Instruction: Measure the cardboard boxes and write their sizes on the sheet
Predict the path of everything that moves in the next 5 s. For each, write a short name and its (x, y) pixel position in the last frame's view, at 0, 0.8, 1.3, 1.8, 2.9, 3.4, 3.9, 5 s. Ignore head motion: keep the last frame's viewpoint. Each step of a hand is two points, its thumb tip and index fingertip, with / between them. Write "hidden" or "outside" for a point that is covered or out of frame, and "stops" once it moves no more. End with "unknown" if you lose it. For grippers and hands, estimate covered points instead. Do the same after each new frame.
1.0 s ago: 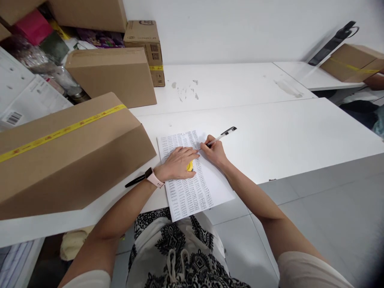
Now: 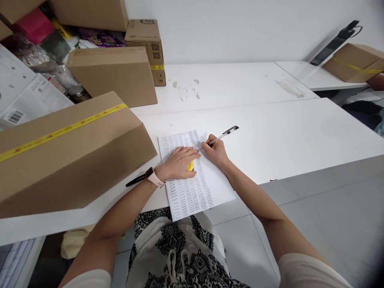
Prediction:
black and white pen: (221, 137) (221, 137) (222, 137) (222, 136) (222, 135) (224, 136) (211, 152) (180, 189)
yellow tape measure: (190, 166) (190, 166) (190, 166) (190, 166) (190, 166) (190, 166) (189, 163) (112, 240)
left hand: (195, 172)/(200, 158) (195, 172)/(201, 158) (195, 172)/(201, 158) (195, 172)/(201, 158) (195, 171)/(200, 157) (195, 172)/(200, 157) (194, 171)/(195, 153) (125, 242)/(109, 210)
right hand: (203, 144)/(209, 146) (204, 144)/(209, 146) (204, 144)/(209, 146) (204, 143)/(209, 146) (205, 143)/(210, 145) (205, 143)/(210, 145) (209, 140)/(201, 137) (157, 204)/(160, 202)

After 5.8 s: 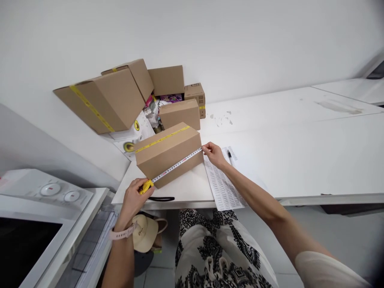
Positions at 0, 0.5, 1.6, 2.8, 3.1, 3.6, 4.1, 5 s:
yellow tape measure: (146, 187) hidden (140, 149) (141, 146) (178, 192) (201, 186) (209, 189) (201, 194)
long cardboard box with yellow tape: (169, 154) (184, 152) (182, 149) stops
right hand: (202, 146)/(204, 150) (216, 138)/(218, 142) (205, 131)/(205, 133) (203, 121)/(203, 123) (182, 117)/(184, 121) (177, 127)/(181, 129) (177, 130)/(182, 130) (178, 116)/(184, 119)

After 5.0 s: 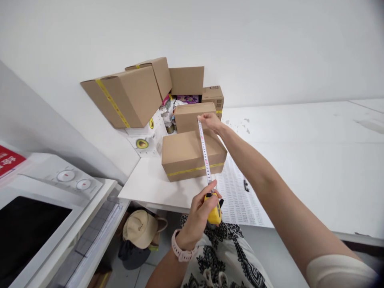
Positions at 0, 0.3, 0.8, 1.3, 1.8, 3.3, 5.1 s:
yellow tape measure: (213, 208) (221, 198) (228, 202) (164, 185) (157, 176) (202, 176) (214, 195)
left hand: (218, 194)/(218, 181) (230, 203)/(206, 170) (239, 207)/(232, 191) (162, 178)/(160, 174) (153, 169)/(154, 163) (209, 169)/(197, 146) (221, 179)/(215, 173)
right hand: (195, 118)/(201, 122) (243, 123)/(244, 130) (227, 186)/(228, 190) (223, 170)/(221, 157) (232, 167)/(232, 156) (195, 150)/(196, 147) (202, 130)/(206, 131)

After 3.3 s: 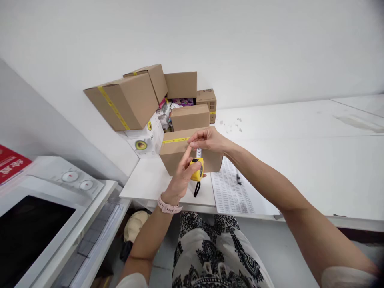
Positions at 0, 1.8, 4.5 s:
yellow tape measure: (196, 169) (207, 184) (219, 188)
left hand: (201, 161)/(191, 143) (212, 169)/(208, 166) (222, 172)/(213, 164)
right hand: (189, 146)/(190, 144) (196, 129)/(200, 130) unknown

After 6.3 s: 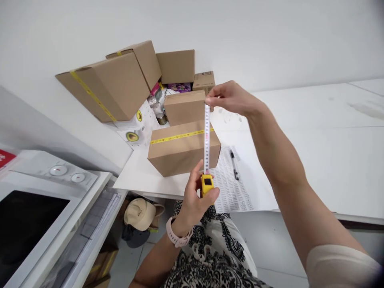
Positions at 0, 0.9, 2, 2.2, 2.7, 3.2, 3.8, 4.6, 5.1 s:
black and white pen: (234, 165) (236, 165) (261, 158) (267, 153) (262, 154) (261, 154) stops
yellow tape measure: (207, 186) (226, 172) hidden hidden hidden hidden hidden hidden hidden
left hand: (217, 185)/(202, 160) (226, 174)/(230, 167) (234, 171)/(238, 164) stops

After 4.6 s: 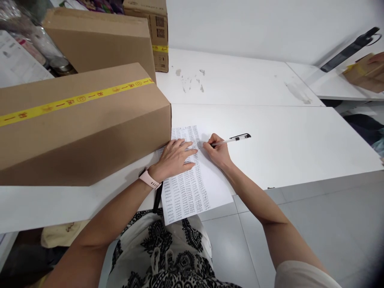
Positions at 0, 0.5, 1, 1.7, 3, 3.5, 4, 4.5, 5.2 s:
black and white pen: (227, 141) (227, 141) (228, 140) (228, 141) (197, 155) stops
yellow tape measure: hidden hidden hidden hidden (182, 153) (166, 198) (117, 251) (8, 229) outside
long cardboard box with yellow tape: (82, 126) (82, 126) (82, 126) (82, 126) (82, 126) (82, 126) (82, 126) (82, 126) (81, 145)
left hand: (193, 162)/(196, 153) (192, 162)/(196, 152) (192, 162)/(196, 152) (192, 162)/(196, 152) (188, 163)/(193, 147) (176, 201)/(163, 166) (123, 260)/(114, 205) (27, 227)/(27, 193) outside/(5, 203)
right hand: (204, 143)/(211, 146) (204, 143)/(211, 146) (204, 143)/(211, 146) (206, 143)/(212, 146) (215, 136)/(207, 128) (190, 158)/(185, 157) (148, 242)/(155, 233) (175, 125)/(177, 123) (158, 109)/(165, 116)

